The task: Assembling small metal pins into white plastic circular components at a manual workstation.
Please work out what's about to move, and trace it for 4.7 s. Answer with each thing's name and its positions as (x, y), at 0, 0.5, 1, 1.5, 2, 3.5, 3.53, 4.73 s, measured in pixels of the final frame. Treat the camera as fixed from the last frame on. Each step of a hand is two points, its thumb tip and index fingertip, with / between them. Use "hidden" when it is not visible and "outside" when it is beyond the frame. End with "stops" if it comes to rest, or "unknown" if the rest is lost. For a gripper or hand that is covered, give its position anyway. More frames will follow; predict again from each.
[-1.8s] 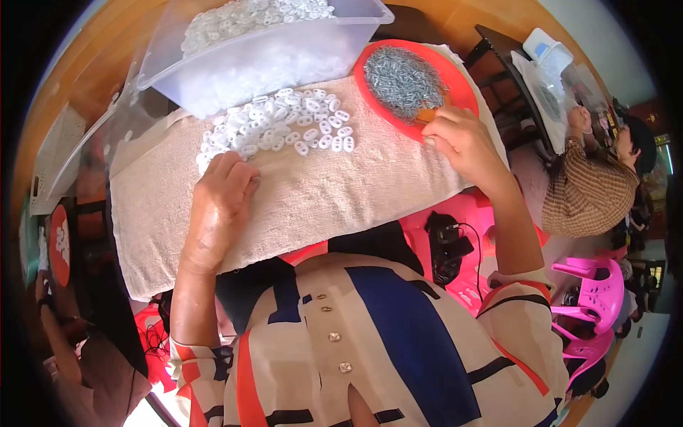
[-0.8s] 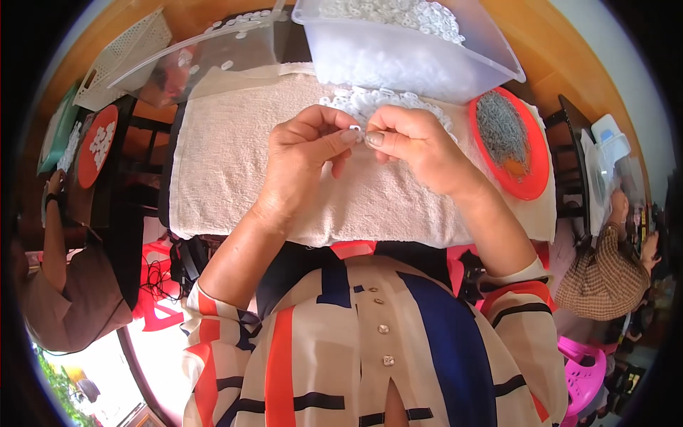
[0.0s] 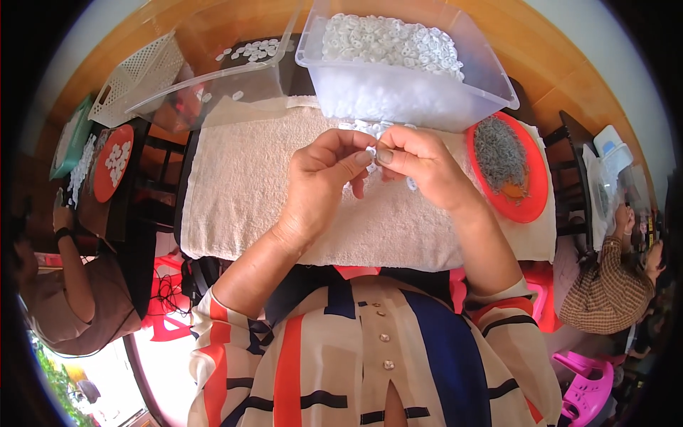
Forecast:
white plastic oval piece: (370, 152) (369, 154) (368, 157) (361, 153) (359, 157) (361, 154) (359, 153) (336, 136)
left hand: (369, 152)/(371, 150) (365, 156)/(367, 154) (366, 159)/(365, 156) (359, 156)/(359, 152) (358, 159)/(358, 154) (358, 154)/(361, 156) (357, 154)/(360, 156) (331, 140)/(334, 141)
right hand: (381, 154)/(382, 164) (382, 158)/(385, 167) (380, 161)/(387, 167) (384, 154)/(382, 150) (380, 156)/(375, 151) (375, 149)/(375, 147) (378, 148)/(377, 145) (375, 174)/(373, 173)

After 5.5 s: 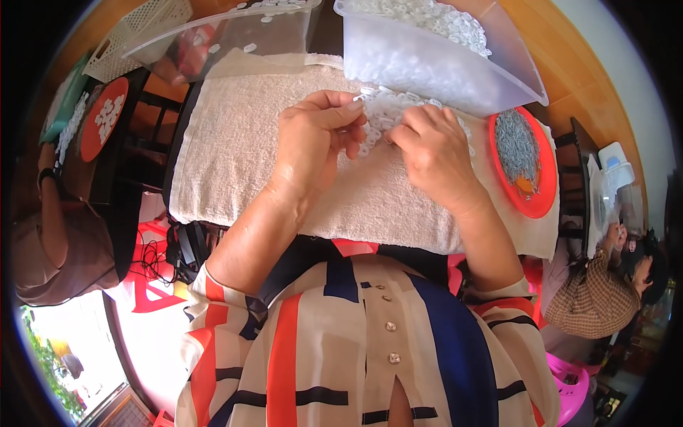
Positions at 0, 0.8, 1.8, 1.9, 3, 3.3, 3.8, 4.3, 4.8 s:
white plastic oval piece: (359, 99) (360, 102) (406, 84) (415, 79) (388, 69) (400, 81) (412, 79) (420, 81) (422, 87)
left hand: (351, 103)/(355, 104) (356, 104)/(357, 105) (390, 81)/(397, 84) (400, 72)/(405, 77) (375, 66)/(384, 71) (388, 75)/(396, 82) (406, 79)/(408, 83) (415, 81)/(415, 84) (420, 88)/(419, 90)
right hand: (408, 142)/(400, 140) (398, 140)/(391, 135) (400, 146)/(401, 136) (399, 146)/(398, 137) (415, 167)/(409, 163) (409, 178)/(406, 173) (429, 140)/(427, 134) (441, 84)/(436, 83) (441, 91)/(438, 90)

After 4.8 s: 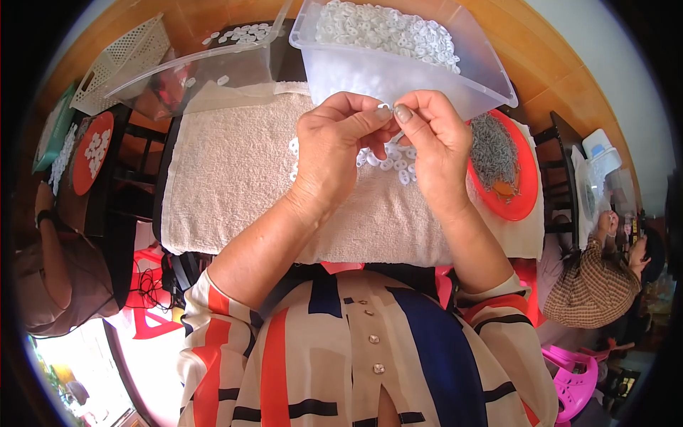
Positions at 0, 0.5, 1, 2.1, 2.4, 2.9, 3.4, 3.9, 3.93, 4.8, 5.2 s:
right hand: (401, 109)/(399, 109) (398, 114)/(395, 114) (392, 119)/(389, 116) (396, 112)/(391, 111) (391, 117)/(391, 119) (388, 117)/(385, 119) (390, 117)/(389, 119) (391, 115)/(387, 117) (391, 115)/(387, 117) (392, 116)/(384, 112) (394, 111)/(388, 109)

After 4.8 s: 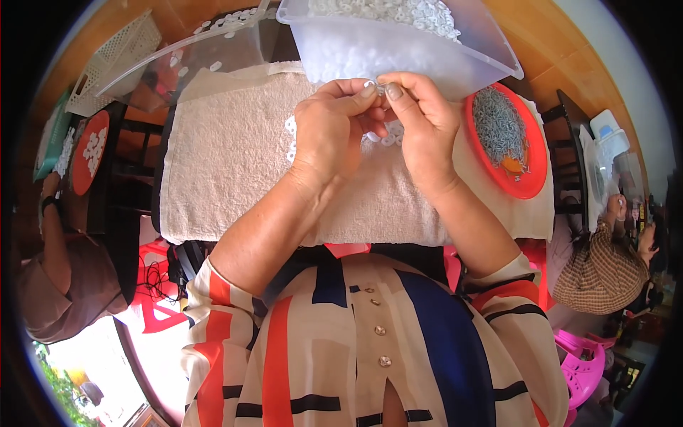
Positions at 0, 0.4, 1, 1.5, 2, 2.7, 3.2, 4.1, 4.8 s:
white plastic oval piece: (369, 85) (371, 86) (373, 90) (364, 83) (250, 101) (260, 99) (318, 89) (349, 72) (373, 83)
small metal pin: (379, 85) (380, 86) (374, 83) (369, 81) (323, 84) (263, 94) (291, 82) (352, 64) hidden
white plastic oval piece: hidden hidden hidden hidden (322, 158) (303, 147) (366, 95) hidden (389, 80)
left hand: (368, 86)/(371, 89) (372, 86)/(373, 90) (368, 89)/(376, 97) (353, 79)/(362, 87) (241, 101)/(247, 105) (253, 100)/(257, 104) (305, 87)/(311, 92) (334, 67)/(339, 70) (367, 81)/(367, 83)
right hand: (390, 88)/(382, 85) (392, 84)/(387, 82) (385, 90)/(381, 91) (383, 87)/(379, 84) (335, 149)/(324, 148) (312, 151)/(312, 146) (371, 94)/(358, 88) (348, 131)/(344, 120) (399, 76)/(387, 81)

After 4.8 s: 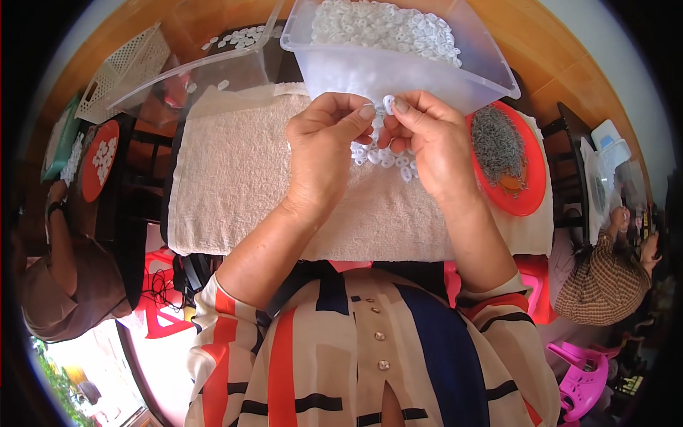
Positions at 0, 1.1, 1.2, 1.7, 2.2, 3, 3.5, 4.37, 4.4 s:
white plastic oval piece: (374, 108) (375, 110) (375, 111) (373, 111) (376, 111) (387, 116) (318, 75) hidden hidden
white plastic oval piece: (388, 105) (385, 105) (385, 105) (383, 108) (385, 108) (389, 114) (318, 73) hidden hidden
left hand: (368, 106)/(368, 107) (373, 111)/(372, 112) (373, 112)/(372, 112) (368, 112)/(370, 110) (373, 113)/(373, 112) (388, 115)/(396, 107) (325, 71)/(324, 66) (289, 144)/(292, 133) (289, 144)/(291, 134)
right hand: (399, 101)/(387, 105) (395, 104)/(385, 110) (395, 103)/(385, 110) (390, 106)/(385, 113) (395, 106)/(388, 115) (404, 108)/(395, 127) (404, 95)/(384, 115) (401, 96)/(394, 107) (400, 97)/(392, 108)

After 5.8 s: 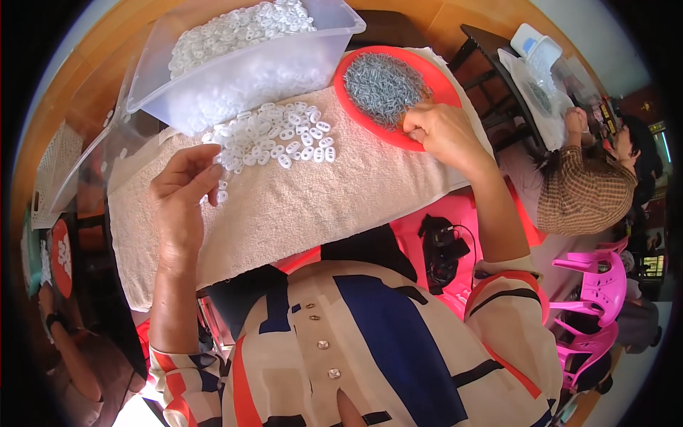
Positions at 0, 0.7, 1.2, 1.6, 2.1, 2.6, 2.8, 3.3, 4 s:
white plastic oval piece: (219, 159) (235, 165) (230, 165) (230, 167) (232, 163) (235, 160) stops
small metal pin: hidden hidden hidden hidden hidden hidden hidden (269, 151) (253, 145)
left hand: (216, 167)/(217, 154) (235, 169)/(235, 163) (229, 170)/(229, 164) (229, 171)/(229, 165) unknown
right hand: (416, 132)/(414, 131) (416, 134)/(413, 132) (409, 133)/(404, 128) (404, 134)/(400, 129) (408, 136)/(405, 131) (411, 144)/(412, 135) (407, 140)/(408, 135) (277, 152)/(281, 148) (260, 142)/(253, 139)

